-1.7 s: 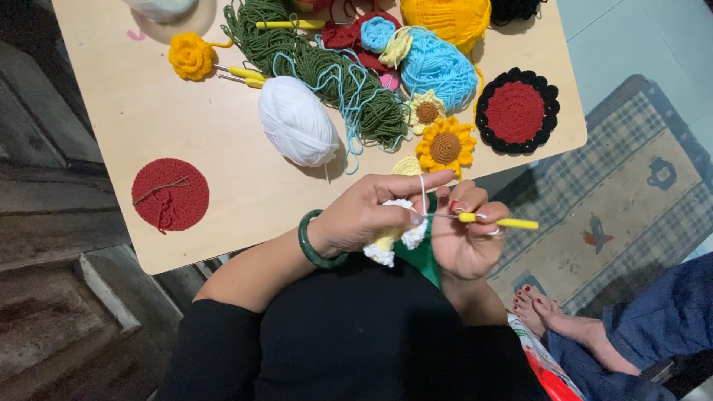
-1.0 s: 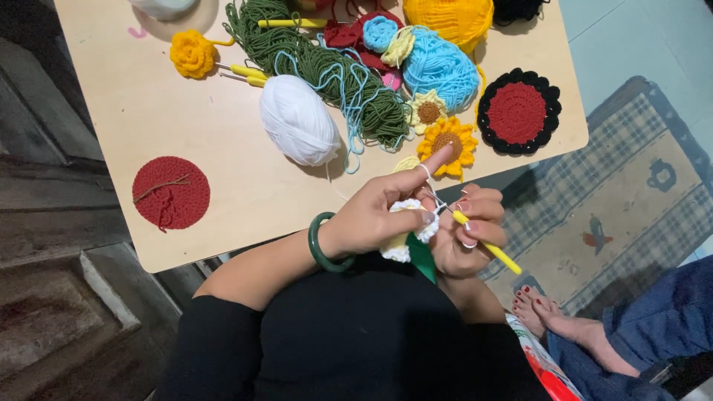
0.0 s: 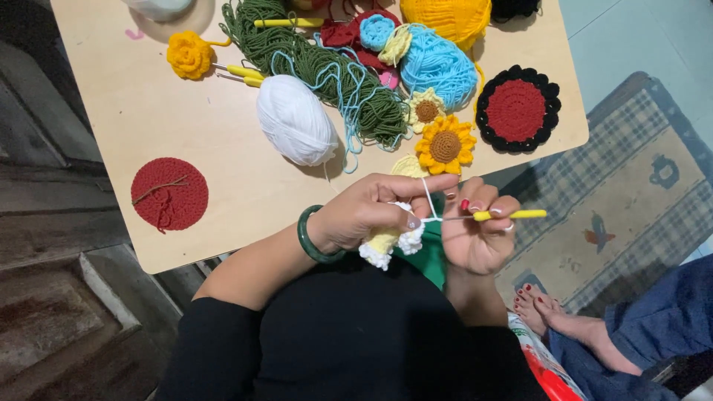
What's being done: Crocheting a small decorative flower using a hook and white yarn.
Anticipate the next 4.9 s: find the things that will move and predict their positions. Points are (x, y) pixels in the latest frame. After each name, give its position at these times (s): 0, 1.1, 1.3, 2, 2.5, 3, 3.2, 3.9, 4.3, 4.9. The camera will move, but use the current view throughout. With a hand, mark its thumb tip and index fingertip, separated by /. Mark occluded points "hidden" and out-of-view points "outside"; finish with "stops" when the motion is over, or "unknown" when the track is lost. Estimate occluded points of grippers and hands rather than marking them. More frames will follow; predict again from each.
yellow-handled crochet hook: (490, 215) (472, 197) (479, 200) (493, 225) (493, 231) (461, 249) (460, 247) (458, 229) (486, 231) (493, 201)
white and pale yellow crochet flower: (390, 235) (415, 213) (414, 205) (396, 199) (396, 200) (395, 199) (397, 199) (424, 206) (406, 219) (401, 207)
left hand: (418, 224)/(451, 180) (420, 203)/(423, 133) (415, 204)/(416, 134) (401, 196)/(404, 133) (402, 195)/(408, 134) (401, 195)/(405, 137) (406, 195)/(404, 132) (428, 209)/(396, 117) (415, 214)/(411, 118) (414, 191)/(413, 108)
right hand: (507, 224)/(493, 218) (466, 200)/(454, 193) (474, 205)/(458, 198) (478, 234)/(464, 219) (476, 234)/(461, 220) (440, 253)/(446, 233) (437, 249)/(447, 235) (446, 238)/(449, 224) (483, 249)/(465, 229) (503, 209)/(484, 199)

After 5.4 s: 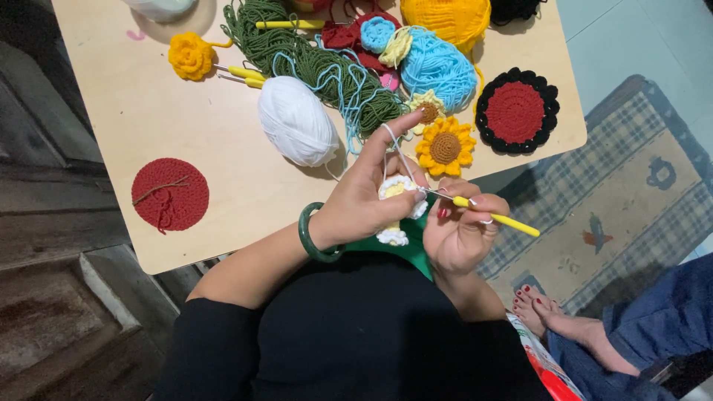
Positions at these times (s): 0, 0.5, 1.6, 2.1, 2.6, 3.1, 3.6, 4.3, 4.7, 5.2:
yellow-handled crochet hook: (482, 212) (491, 225) (491, 204) (455, 243) (484, 227) (480, 234) (476, 230) (473, 228) (456, 232) (460, 233)
white and pale yellow crochet flower: (399, 206) (397, 218) (408, 218) (415, 218) (425, 229) (419, 213) (418, 207) (412, 215) (401, 210) (400, 208)
left hand: (423, 193)/(420, 102) (417, 214)/(432, 127) (427, 212)/(449, 137) (436, 208)/(444, 131) (442, 220)/(439, 143) (430, 204)/(427, 138) (439, 214)/(411, 125) (431, 209)/(417, 134) (419, 196)/(396, 125) (416, 189)/(394, 119)
right hand: (489, 217)/(475, 208) (489, 237)/(475, 224) (498, 209)/(481, 204) (429, 251)/(441, 237) (479, 239)/(473, 236) (474, 248)/(467, 233) (467, 236)/(465, 232) (465, 246)/(461, 231) (449, 253)/(444, 237) (454, 250)/(452, 234)

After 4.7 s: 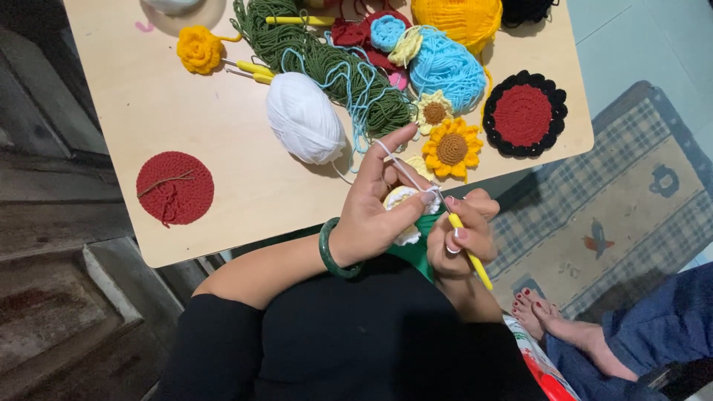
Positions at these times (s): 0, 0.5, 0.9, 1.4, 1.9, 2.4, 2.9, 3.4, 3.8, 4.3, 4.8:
left hand: (427, 197)/(406, 125) (424, 190)/(404, 120) (425, 195)/(410, 127) (427, 198)/(416, 132) (426, 197)/(416, 132) (428, 202)/(422, 143) (428, 204)/(421, 141) (433, 209)/(424, 138) (431, 206)/(427, 136) (423, 194)/(414, 130) (424, 195)/(416, 131)
right hand: (455, 255)/(450, 239) (460, 252)/(458, 237) (466, 251)/(460, 235) (468, 250)/(462, 235) (468, 255)/(462, 240) (467, 258)/(463, 242) (465, 259)/(462, 241) (460, 254)/(464, 240) (467, 246)/(469, 233) (457, 252)/(461, 237) (458, 255)/(461, 238)

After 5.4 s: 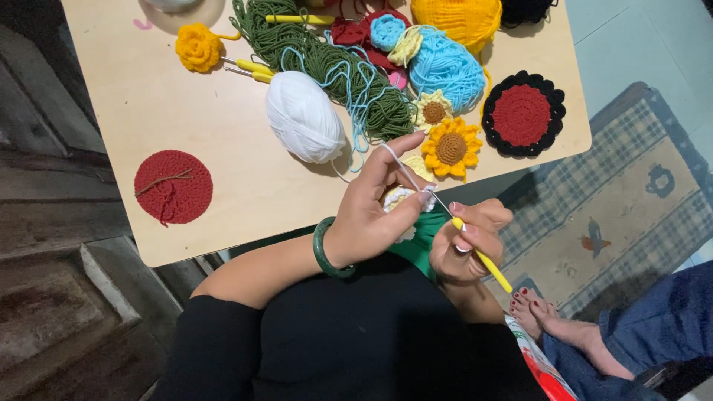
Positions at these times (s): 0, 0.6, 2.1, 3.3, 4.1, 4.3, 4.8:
yellow-handled crochet hook: (469, 238) (470, 230) (448, 197) (475, 184) (464, 233) stops
white and pale yellow crochet flower: (405, 208) (421, 220) (395, 235) (404, 229) (411, 218) (409, 214) (431, 231)
left hand: (423, 197)/(417, 133) (437, 214)/(422, 136) (413, 187)/(416, 141) (395, 184)/(404, 164) (435, 212)/(445, 178) (435, 217)/(445, 176) (451, 215)/(454, 158)
right hand: (463, 251)/(462, 234) (450, 233)/(452, 223) (439, 204)/(427, 205) (469, 192)/(445, 191) (448, 239)/(450, 228) (446, 239)/(450, 233) (441, 235)/(452, 243)

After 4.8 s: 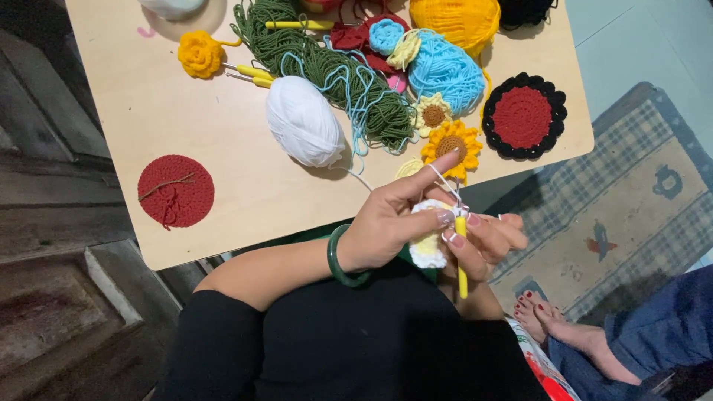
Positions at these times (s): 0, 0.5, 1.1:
yellow-handled crochet hook: (461, 238) (482, 224) (488, 226)
white and pale yellow crochet flower: (430, 233) (415, 223) (396, 223)
left hand: (450, 217)/(452, 159) (437, 212)/(445, 150) (421, 214)/(444, 153)
right hand: (441, 237)/(452, 245) (475, 230)/(475, 225) (484, 234)/(483, 230)

